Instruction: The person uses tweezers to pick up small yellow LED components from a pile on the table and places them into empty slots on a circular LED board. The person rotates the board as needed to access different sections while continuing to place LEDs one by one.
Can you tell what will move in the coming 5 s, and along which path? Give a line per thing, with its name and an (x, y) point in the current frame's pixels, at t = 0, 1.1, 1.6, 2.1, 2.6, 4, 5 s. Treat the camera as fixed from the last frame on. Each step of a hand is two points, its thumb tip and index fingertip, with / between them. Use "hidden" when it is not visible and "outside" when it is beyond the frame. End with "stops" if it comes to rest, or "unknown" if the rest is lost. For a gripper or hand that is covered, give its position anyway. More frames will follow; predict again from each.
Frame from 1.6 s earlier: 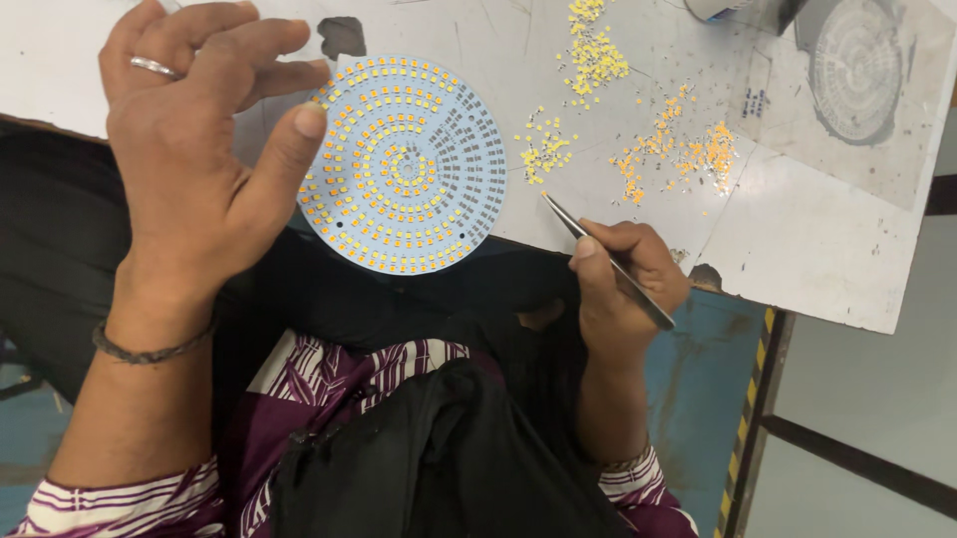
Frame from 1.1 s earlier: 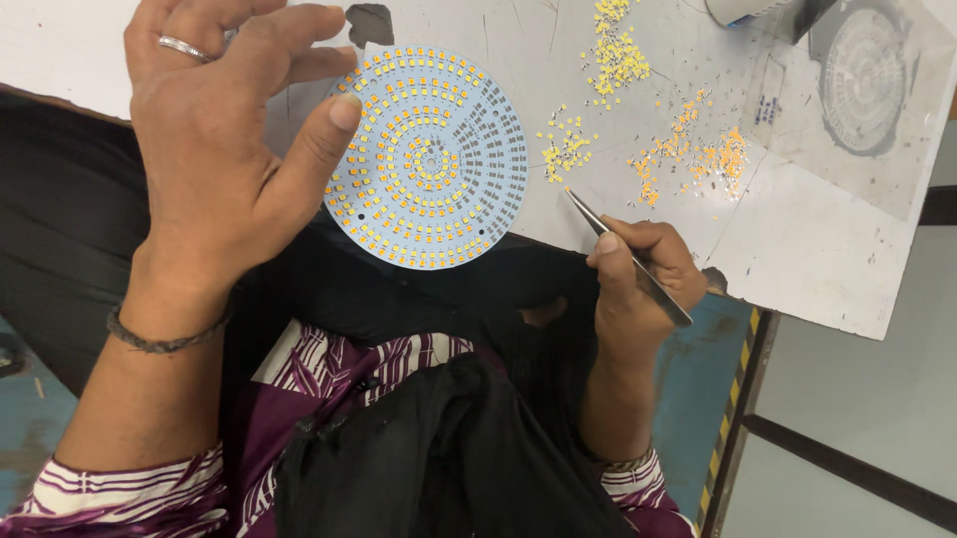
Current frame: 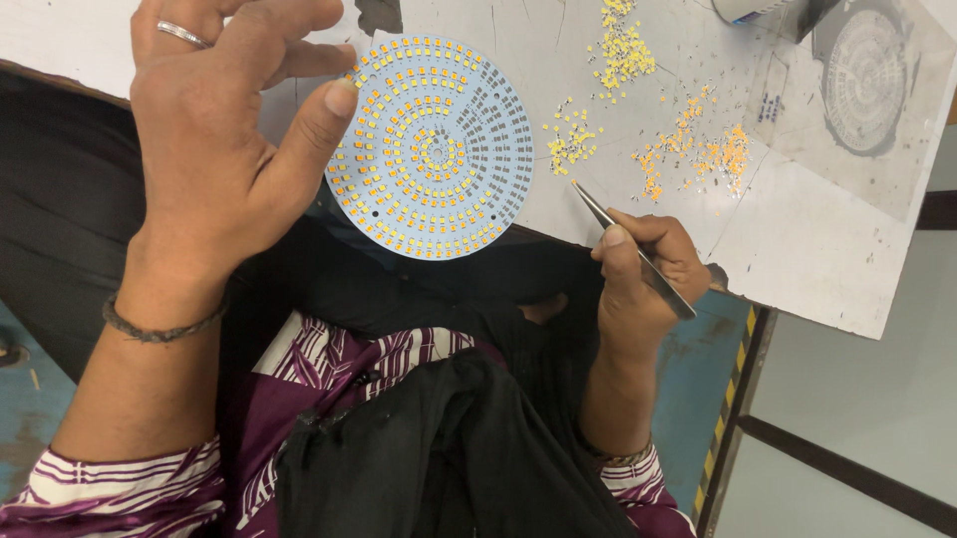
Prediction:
metal tweezers: (636, 250) (570, 273) (536, 277) (674, 281) (677, 286) (563, 272) (661, 289)
orange LED chip: (574, 182) (482, 215) (460, 212) hidden hidden hidden hidden
orange LED chip: hidden hidden hidden hidden (635, 211) (474, 218) hidden
left hand: (320, 110)/(309, 46) (340, 104)/(306, 22) (336, 107)/(305, 22) (358, 109)/(331, 34) (348, 135)/(306, 63) (358, 134)/(329, 64) (354, 129)/(327, 65)
right hand: (616, 226)/(616, 219) (537, 254)/(544, 240) (506, 256)/(511, 239) (649, 251)/(656, 244) (659, 259)/(666, 253) (529, 265)/(535, 241) (627, 266)/(636, 255)

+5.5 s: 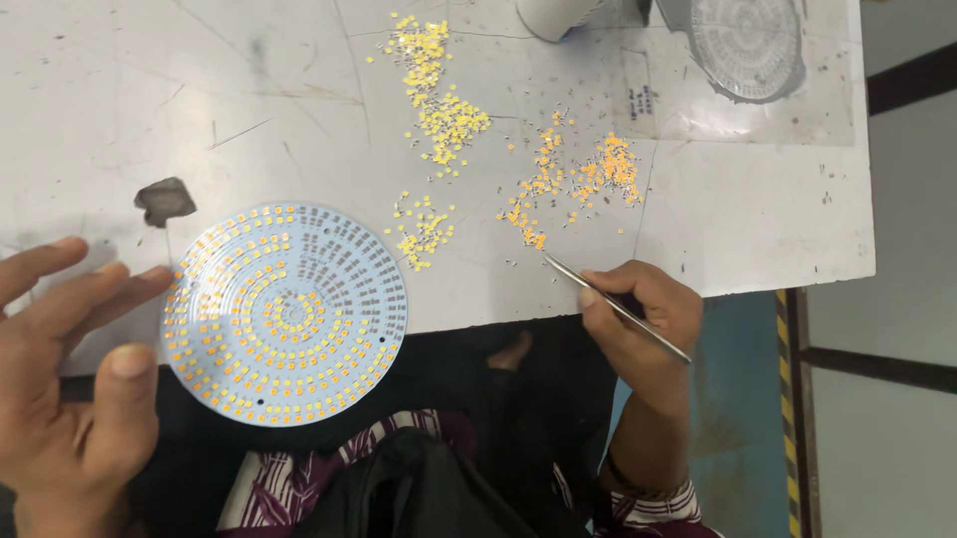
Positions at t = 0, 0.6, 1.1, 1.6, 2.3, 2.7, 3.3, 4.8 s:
metal tweezers: (616, 306) (596, 306) (592, 302) (600, 300) (552, 319) (527, 312) (502, 328) (698, 301)
orange LED chip: hidden (523, 256) (524, 250) (529, 245) (458, 283) (428, 296) (400, 320) hidden
left hand: (145, 333)/(107, 281) (147, 342)/(107, 296) (155, 344)/(111, 293) (156, 337)/(108, 291) (170, 317)/(128, 278) (176, 325)/(131, 274) (173, 337)/(122, 274) (174, 313)/(131, 269)
right hand: (586, 289)/(592, 278) (564, 295)/(574, 274) (564, 290)/(573, 268) (569, 284)/(575, 267) (520, 309)/(522, 292) (490, 309)/(488, 294) (464, 333)/(462, 315) (667, 264)/(671, 265)

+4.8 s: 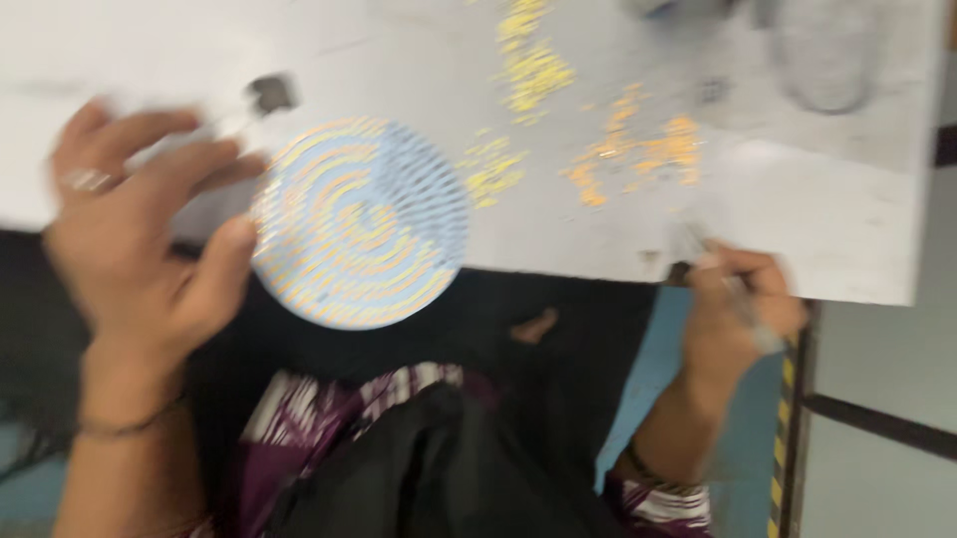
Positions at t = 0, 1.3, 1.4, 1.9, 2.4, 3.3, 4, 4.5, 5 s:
metal tweezers: (733, 290) (708, 272) (721, 275) (546, 274) (525, 270) (609, 299) (625, 280) (621, 284) (617, 281)
orange LED chip: hidden (660, 209) (673, 213) (451, 257) (429, 254) hidden hidden hidden hidden
right hand: (709, 250)/(711, 254) (688, 249)/(692, 242) (696, 249)/(700, 241) (511, 278)/(507, 261) (494, 279)/(489, 257) (580, 286)/(587, 263) (597, 257)/(604, 245) (594, 269)/(602, 252) (589, 266)/(597, 248)

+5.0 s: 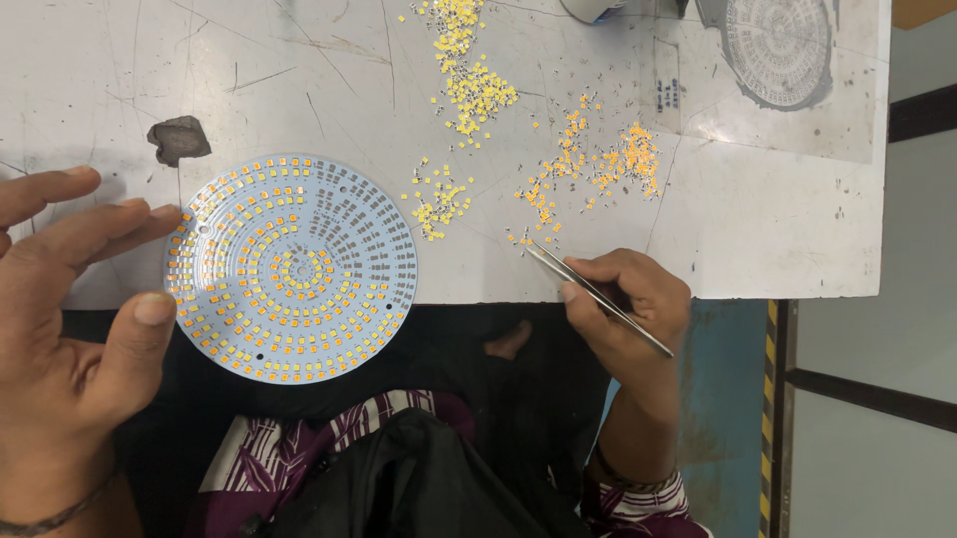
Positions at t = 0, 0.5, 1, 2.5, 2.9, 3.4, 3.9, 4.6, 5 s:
circular LED board: (292, 267) (292, 267) (292, 267) (292, 267) (268, 274) (270, 268) (278, 266) (284, 261) (271, 270)
metal tweezers: (600, 299) (510, 347) (501, 347) (564, 279) (570, 277) (548, 298) (503, 317) (517, 316) (446, 331)
orange LED chip: (525, 242) (415, 307) (407, 310) hidden hidden hidden hidden hidden hidden
yellow LED chip: hidden hidden hidden hidden hidden (398, 269) (398, 269) (416, 264) (318, 298)
left hand: (184, 284)/(130, 227) (170, 287)/(134, 226) (175, 290)/(137, 226) (236, 408)/(311, 379) (166, 402)/(264, 347) (186, 355)/(242, 337) (181, 351)/(233, 334) (188, 349)/(239, 333) (178, 357)/(237, 336)
right hand: (570, 284)/(576, 264) (471, 339)/(478, 318) (468, 339)/(473, 317) (539, 276)/(532, 257) (543, 272)/(535, 253) (515, 281)/(522, 266) (469, 305)/(474, 277) (482, 296)/(488, 278) (407, 319)/(407, 297)

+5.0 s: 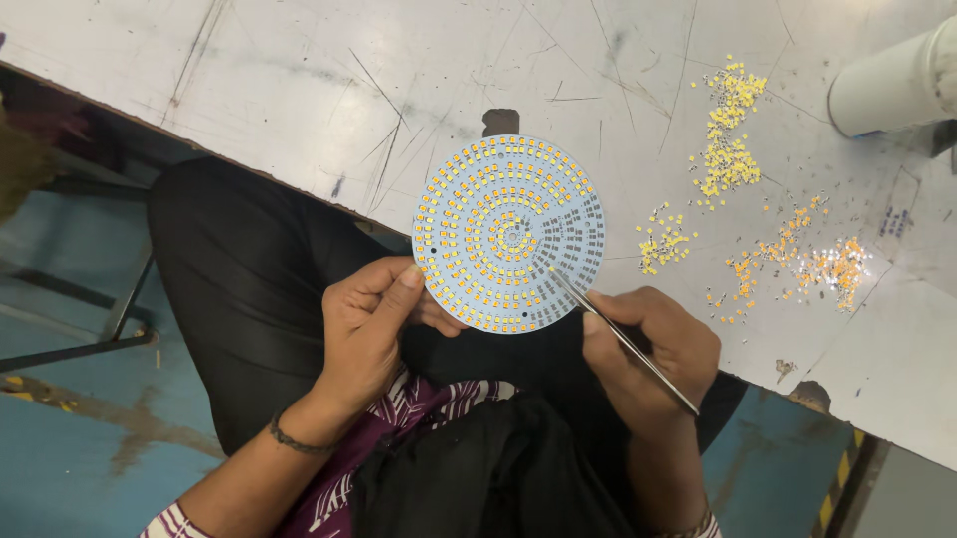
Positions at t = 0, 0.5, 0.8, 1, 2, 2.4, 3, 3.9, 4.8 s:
metal tweezers: (625, 341) (614, 333) (639, 338) (713, 324) (619, 337) (616, 322) (739, 315) (722, 310) (608, 362)
yellow LED chip: hidden hidden hidden (665, 251) (537, 271) (533, 265) hidden hidden hidden
yellow LED chip: hidden hidden hidden hidden hidden hidden hidden (657, 230) (538, 285)
right hand: (593, 317)/(600, 299) (577, 313)/(585, 292) (602, 318)/(614, 292) (683, 287)/(692, 277) (589, 319)/(596, 297) (580, 311)/(585, 288) (699, 283)/(719, 272) (684, 277)/(698, 270) (577, 334)/(587, 323)

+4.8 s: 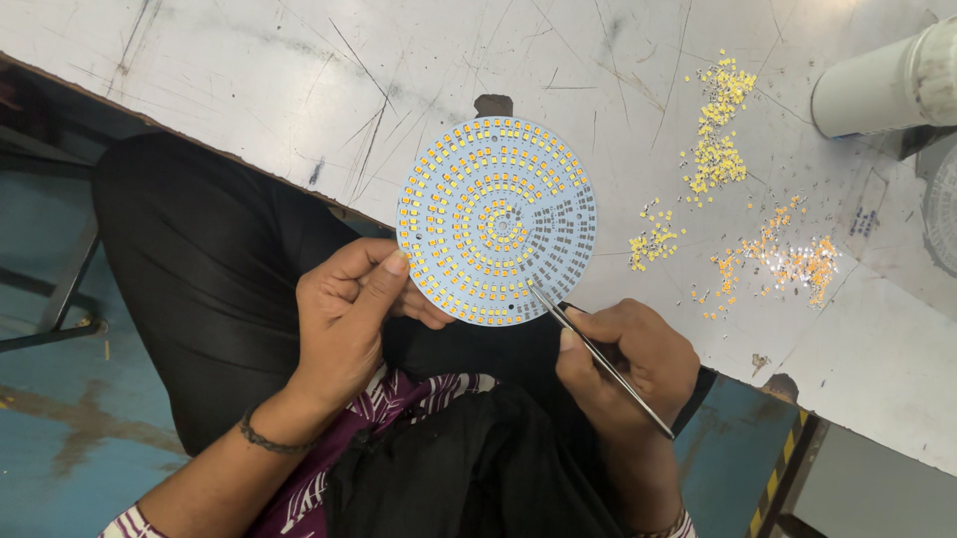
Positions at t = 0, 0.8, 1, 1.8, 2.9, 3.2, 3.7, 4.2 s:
metal tweezers: (601, 360) (648, 350) (694, 336) (668, 317) (608, 354) (648, 369) (679, 350) (679, 355)
yellow LED chip: hidden hidden (638, 258) (625, 234) (538, 281) hidden hidden hidden
right hand: (569, 331)/(580, 320) (615, 317)/(630, 306) (666, 298)/(675, 290) (646, 288)/(659, 275) (573, 328)/(587, 310) (615, 333)/(630, 317) (653, 325)/(671, 312) (650, 331)/(667, 314)

